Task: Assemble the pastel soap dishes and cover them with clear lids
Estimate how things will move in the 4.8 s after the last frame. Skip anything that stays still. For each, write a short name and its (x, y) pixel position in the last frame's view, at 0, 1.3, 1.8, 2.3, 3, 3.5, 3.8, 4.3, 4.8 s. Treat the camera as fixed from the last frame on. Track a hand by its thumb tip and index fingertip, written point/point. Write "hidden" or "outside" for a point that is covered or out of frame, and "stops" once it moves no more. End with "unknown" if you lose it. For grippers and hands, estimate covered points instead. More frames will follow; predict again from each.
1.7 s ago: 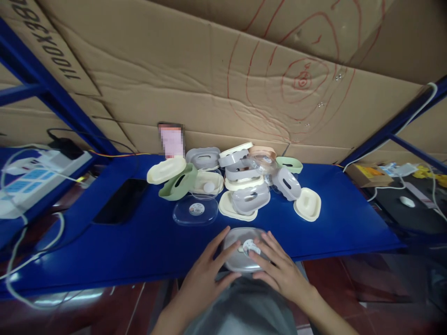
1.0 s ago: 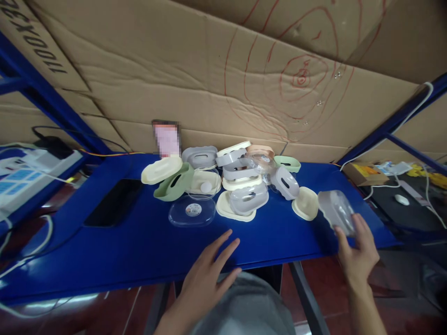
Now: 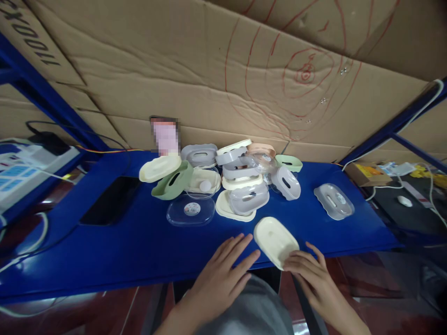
cream soap dish base: (276, 242) (241, 254) hidden hidden hidden hidden hidden hidden hidden
gray slotted soap tray: (286, 182) (264, 229) (241, 249) (241, 250) (234, 247) (231, 248) stops
clear lid with sticker: (191, 210) (191, 210) (191, 210) (191, 215) (229, 240) (228, 244) (227, 246) (226, 247) (227, 243)
left hand: (245, 271)/(260, 253) (232, 270)/(234, 244) (233, 271)/(236, 252) (191, 232)/(198, 220) (226, 263)/(235, 241) (224, 265)/(233, 248) (221, 267)/(228, 250) (219, 268)/(216, 240) (222, 267)/(218, 237)
right hand: (300, 275)/(281, 269) (275, 250)/(268, 238) (254, 269)/(240, 258) (251, 270)/(241, 259) (239, 265)/(232, 241) (244, 262)/(234, 242) (244, 265)/(233, 247) (244, 263)/(229, 250) (243, 263)/(232, 242)

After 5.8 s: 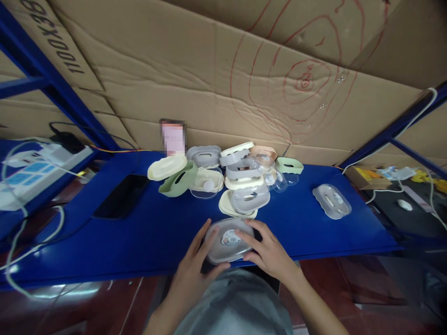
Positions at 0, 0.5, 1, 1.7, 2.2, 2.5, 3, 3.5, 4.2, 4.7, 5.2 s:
gray slotted soap tray: (229, 242) (232, 244) (232, 245) (232, 245) (304, 218) (311, 206) stops
clear lid with sticker: (230, 238) (232, 242) (232, 242) (232, 242) (305, 216) (312, 204) stops
green slotted soap tray: (178, 181) (178, 181) (178, 181) (178, 181) (175, 177) (170, 175) (168, 192) (216, 238) (240, 237) (270, 239) (269, 242)
cream soap dish base: (167, 167) (167, 167) (167, 167) (167, 167) (167, 167) (167, 167) (167, 167) (167, 167) (182, 193) (212, 244) (219, 245)
left hand: (223, 257)/(218, 229) (222, 263)/(223, 234) (223, 264)/(224, 236) (222, 266)/(224, 236) (194, 213)/(187, 191) (184, 201)/(173, 179) (176, 211)/(173, 203) (207, 272)/(209, 272) (182, 219)/(191, 212) (190, 267)/(209, 250) (209, 233)/(214, 219)
right hand: (240, 260)/(236, 232) (242, 265)/(236, 237) (243, 265)/(236, 238) (242, 266)/(235, 238) (306, 235)/(316, 216) (288, 219)/(298, 201) (250, 228)/(245, 213) (230, 261)/(223, 249) (249, 261)/(243, 244) (288, 227)/(286, 213) (273, 263)/(266, 238)

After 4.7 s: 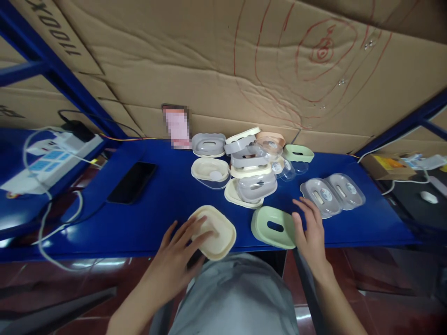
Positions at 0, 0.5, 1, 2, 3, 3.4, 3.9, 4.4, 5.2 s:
green slotted soap tray: (275, 227) (274, 230) (229, 224) (206, 232) (220, 234) (220, 231) (177, 203) (164, 181) (164, 181)
cream soap dish base: (212, 232) (220, 233) (216, 242) hidden hidden hidden hidden hidden hidden
clear lid with sticker: (212, 178) (212, 178) (212, 178) (213, 196) (223, 231) (222, 229) (178, 201) (165, 178) (165, 178)
gray slotted soap tray: (256, 186) (256, 186) (256, 186) (256, 186) (256, 186) (256, 186) (256, 186) (261, 197) (231, 223)
cream soap dish base: (240, 195) (240, 195) (240, 195) (240, 195) (240, 195) (240, 195) (240, 195) (245, 212) hidden
left hand: (197, 250)/(214, 235) (214, 219)/(219, 206) (211, 247)/(212, 224) (200, 251)/(192, 222) (217, 252)/(209, 220) (215, 249)/(208, 219) (174, 221)/(156, 194) (236, 229)/(243, 220) (223, 241)/(223, 226)
right hand: (295, 216)/(293, 202) (277, 251)/(271, 227) (236, 249)/(228, 234) (235, 193)/(232, 189) (230, 254)/(214, 238) (226, 252)/(212, 239) (267, 212)/(261, 198) (269, 207)/(267, 201) (247, 240)/(239, 225)

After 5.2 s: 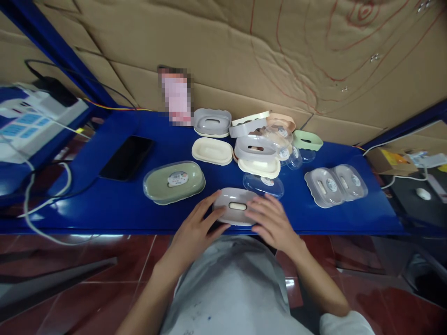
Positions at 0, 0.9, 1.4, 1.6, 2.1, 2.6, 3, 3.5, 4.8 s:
gray slotted soap tray: (237, 207) (235, 210) (190, 198) (176, 187) stops
clear lid with sticker: (264, 185) (236, 207) (190, 196) (178, 183) stops
cream soap dish base: (259, 167) (259, 167) (256, 184) (240, 198) (242, 209) hidden hidden hidden hidden
gray slotted soap tray: (256, 149) (256, 149) (256, 149) (256, 149) (255, 183) (241, 208) (239, 211) (239, 213) (334, 152)
clear lid with sticker: hidden hidden hidden (277, 149) (277, 149) (277, 192) (248, 208) (242, 210) (336, 150)
peach slotted soap tray: hidden hidden hidden hidden (244, 161) (244, 161) (244, 161) (244, 161) (254, 181)
left hand: (225, 223)/(227, 209) (226, 225)/(220, 200) (181, 215)/(166, 194) (185, 211)/(176, 191) (227, 226)/(234, 218) (231, 229)/(236, 218) (229, 228)/(224, 197) (228, 227)/(228, 200) (246, 200)/(250, 193)
right hand: (251, 223)/(244, 209) (252, 228)/(242, 213) (261, 206)/(254, 192) (255, 217)/(242, 210) (265, 201)/(257, 191) (266, 217)/(264, 198) (255, 230)/(246, 213) (244, 232)/(235, 217) (266, 180)/(250, 171)

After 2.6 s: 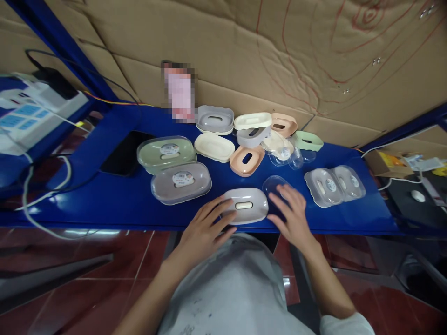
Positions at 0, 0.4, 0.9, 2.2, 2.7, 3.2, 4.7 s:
gray slotted soap tray: (244, 206) (241, 209) (241, 210) (334, 153) stops
clear lid with sticker: (278, 191) (249, 206) (244, 208) (336, 151) stops
peach slotted soap tray: (247, 160) (247, 160) (247, 160) (255, 180) (271, 186) (278, 204) (211, 198)
cream soap dish base: (214, 146) (214, 146) (214, 146) (214, 146) (225, 158) (235, 194) hidden
left hand: (232, 226)/(237, 216) (230, 225)/(226, 195) (229, 225)/(230, 197) (247, 198)/(251, 192) (240, 182)/(251, 169) (233, 220)/(245, 211) (201, 215)/(207, 202)
right hand: (266, 216)/(266, 197) (256, 228)/(247, 211) (245, 230)/(236, 215) (267, 179)/(252, 169) (278, 203)/(272, 191) (306, 187)/(298, 176) (266, 169)/(270, 148)

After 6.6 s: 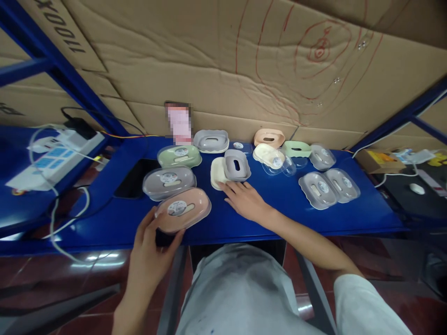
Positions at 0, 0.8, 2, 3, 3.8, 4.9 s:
gray slotted soap tray: (237, 165) (257, 171) (235, 198) (240, 210) stops
cream soap dish base: (220, 174) (238, 213) hidden hidden hidden hidden
clear lid with sticker: (275, 163) (275, 163) (276, 163) (242, 205) (240, 208) (240, 208)
left hand: (179, 228)/(166, 209) (234, 229)/(238, 216) (231, 224)/(237, 211) (230, 226)/(230, 204) stops
right hand: (227, 198)/(219, 184) (265, 184)/(261, 182) (268, 188)/(268, 171) (253, 227)/(243, 213) (258, 222)/(238, 219) (275, 193)/(263, 178)

